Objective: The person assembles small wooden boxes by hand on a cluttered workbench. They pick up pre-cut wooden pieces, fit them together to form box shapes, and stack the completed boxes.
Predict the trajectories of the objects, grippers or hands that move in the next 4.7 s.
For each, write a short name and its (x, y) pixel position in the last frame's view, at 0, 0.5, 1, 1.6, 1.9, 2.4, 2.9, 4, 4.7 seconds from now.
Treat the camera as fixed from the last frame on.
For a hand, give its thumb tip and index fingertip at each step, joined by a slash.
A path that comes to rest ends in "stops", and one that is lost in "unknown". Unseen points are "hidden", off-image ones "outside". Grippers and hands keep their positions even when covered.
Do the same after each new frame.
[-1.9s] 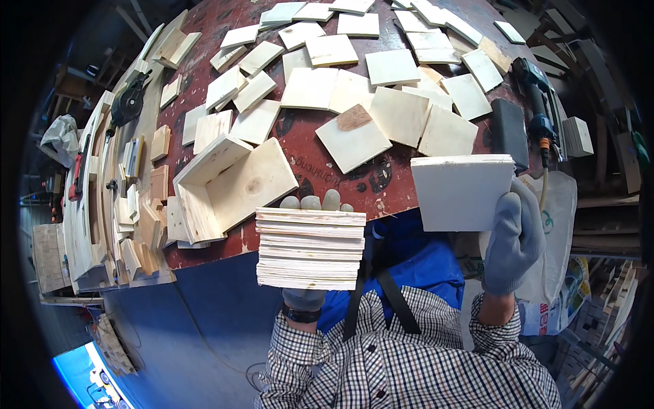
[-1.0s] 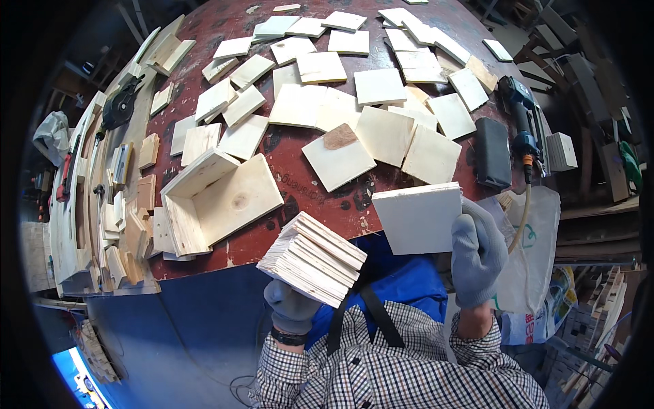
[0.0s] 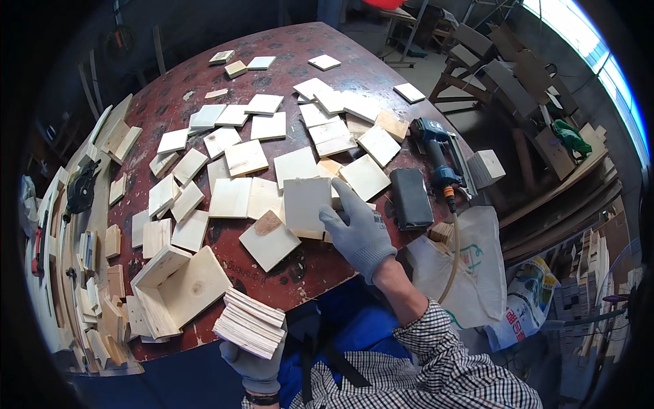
stack of plywood squares: (250, 323) (254, 328) (259, 331) (264, 329) (263, 330) (273, 324) (268, 323) (269, 336) (289, 310)
pale plywood square: (308, 204) (295, 220) stops
pale grained plywood square: hidden hidden hidden hidden hidden (312, 131) (318, 185) (330, 162) (330, 162)
left hand: (225, 346)/(234, 302) (230, 347)/(240, 307) (232, 349)/(250, 307) (241, 351)/(250, 307) (241, 352)/(251, 307) (248, 351)/(258, 309) (245, 352)/(256, 306) (256, 362)/(252, 309) (302, 329)/(259, 295)
right hand: (323, 210)/(334, 188) (315, 144)/(321, 128) (331, 128)/(337, 112) (336, 115)/(319, 104) (289, 134)/(321, 126) (313, 148)/(326, 109) (336, 228)/(316, 155) (289, 378)/(284, 293) (306, 324)/(290, 277)

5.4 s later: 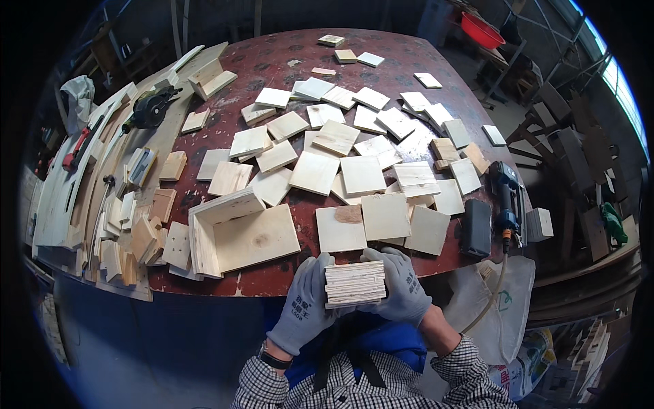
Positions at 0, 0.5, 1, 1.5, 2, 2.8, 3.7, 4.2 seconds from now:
stack of plywood squares: (355, 284) (350, 280) (353, 235) (365, 233) (367, 215) hidden (365, 221) (367, 218)
brown wooden block with holes: (331, 40) (331, 40) (331, 40) (331, 40) (331, 40) (333, 41) (314, 5) (194, 32)
plywood square with brown patch: (340, 228) (340, 228) (347, 194) (359, 169) stops
left hand: (352, 309)/(332, 263) (358, 299)/(329, 250) (239, 282)/(192, 272) (235, 288)/(213, 268) (208, 118)/(211, 84) (330, 49)/(315, 38) (278, 1)/(313, 24) (126, 77)/(217, 98)
right hand: (359, 306)/(370, 252) (361, 297)/(373, 249) (365, 252)/(385, 224) (375, 251)/(390, 225) (361, 268)/(380, 226) (365, 300)/(352, 286) (364, 272)/(379, 237) (357, 260)/(378, 223)

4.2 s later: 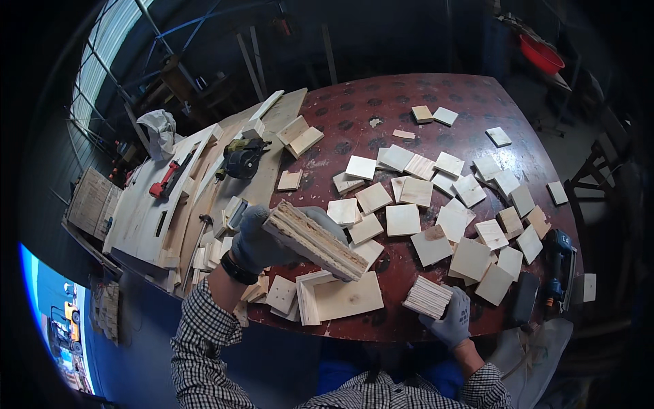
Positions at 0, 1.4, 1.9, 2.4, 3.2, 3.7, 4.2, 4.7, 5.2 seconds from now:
three-sided wooden corner jig: (337, 296) (337, 296) (337, 296) (337, 296) (337, 296) (324, 286) (331, 277) (332, 278) (334, 286)
brown wooden block with holes: (315, 240) (333, 329) (326, 352) (322, 360) (324, 345) (330, 299) (324, 290) (326, 289) (329, 292)
pale plywood square: hidden hidden (402, 305) (323, 309) (306, 317) (306, 317) hidden hidden hidden
left hand: (243, 207)/(322, 220) (313, 326)/(350, 318) (304, 351)/(342, 343) (300, 360)/(338, 350) (306, 342)/(338, 328) (320, 317)/(295, 301) (324, 303)/(308, 296) (320, 304)/(305, 299) (331, 310)/(313, 301)
right hand: (421, 316)/(442, 288) (397, 326)/(393, 278) (433, 309)/(418, 263) (347, 310)/(343, 290) (349, 364)/(336, 325) (354, 308)/(352, 279) (341, 305)/(351, 277) (343, 301)/(349, 282) (349, 307)/(352, 290)

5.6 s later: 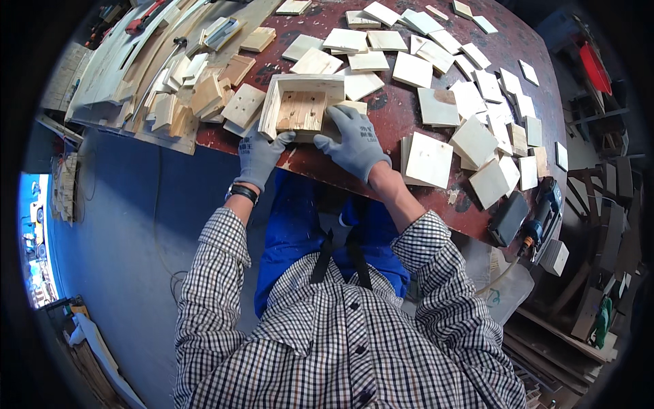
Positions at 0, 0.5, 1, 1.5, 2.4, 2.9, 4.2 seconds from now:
three-sided wooden corner jig: (306, 105) (316, 110) (327, 124) (328, 123) (329, 115) (329, 114) (329, 122)
brown wooden block with holes: (300, 111) (312, 125) (312, 125) (312, 125) hidden hidden hidden
pale plywood square: (429, 160) (429, 160) (430, 161) (432, 157) (320, 122) stops
left hand: (297, 133)/(275, 122) (296, 131)/(277, 126) (310, 148)/(286, 133) (313, 146)/(291, 128) stops
right hand: (319, 138)/(332, 111) (442, 149)/(447, 116) (433, 191)/(431, 137) (435, 183)/(437, 133) (325, 152)/(321, 113) (312, 145)/(313, 107) (431, 194)/(439, 133)

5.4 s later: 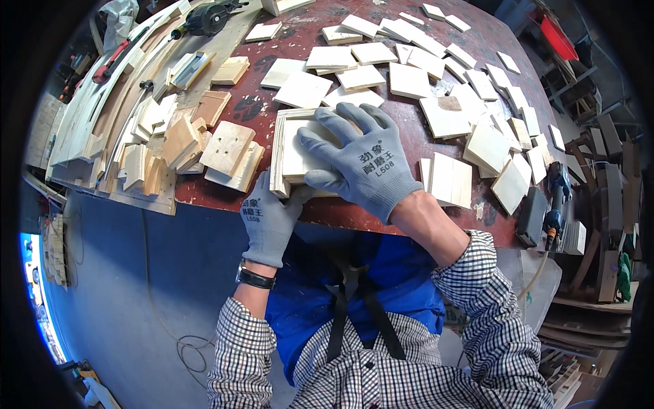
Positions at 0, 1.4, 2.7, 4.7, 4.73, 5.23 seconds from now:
stack of plywood squares: (447, 181) (450, 181) (460, 181) stops
three-sided wooden corner jig: (307, 148) (321, 153) (313, 153) (313, 153) (313, 153) (317, 148)
pale wooden block with holes: (227, 147) (227, 147) (245, 153) (364, 167) (362, 161) (319, 143)
left hand: (307, 190)/(288, 178) (323, 184)/(293, 168) (257, 173)/(233, 159) (318, 242)/(274, 203) (314, 234)/(264, 198) (318, 177)/(274, 147)
right hand: (309, 181)/(308, 135) (470, 205)/(465, 182) (402, 214)/(397, 190) (364, 212)/(391, 151) (361, 207)/(389, 146) (331, 177)/(348, 150)

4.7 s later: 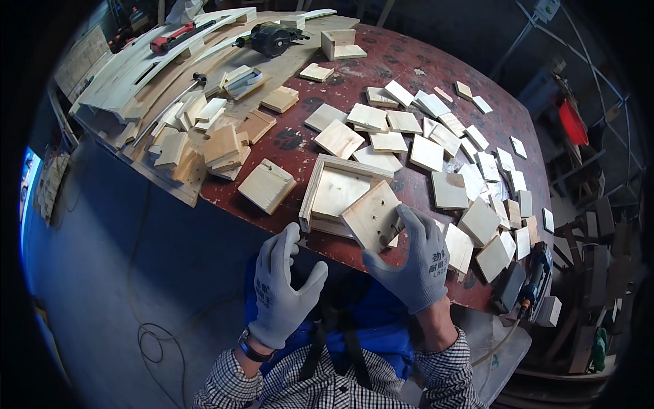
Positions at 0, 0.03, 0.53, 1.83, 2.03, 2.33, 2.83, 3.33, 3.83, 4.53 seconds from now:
pale wooden block with holes: (374, 217) (373, 212) (341, 188) (337, 190) (330, 188) (320, 186) (324, 189) (329, 201) (335, 216) (324, 203)
left hand: (322, 269)/(295, 227) (319, 262)/(288, 220) (333, 216)/(303, 180) (329, 217)/(299, 183) (321, 214)/(295, 188) (308, 212)/(284, 188) (305, 217)/(278, 190) (323, 231)/(299, 194) (327, 243)/(307, 205) (318, 231)/(295, 197)
right hand: (365, 254)/(400, 209) (364, 248)/(398, 204) (345, 219)/(364, 200) (378, 225)/(378, 183) (377, 225)/(392, 188) (342, 232)/(369, 201) (335, 230)/(356, 204) (340, 236)/(363, 204) (342, 247)/(365, 210) (335, 238)/(362, 200)

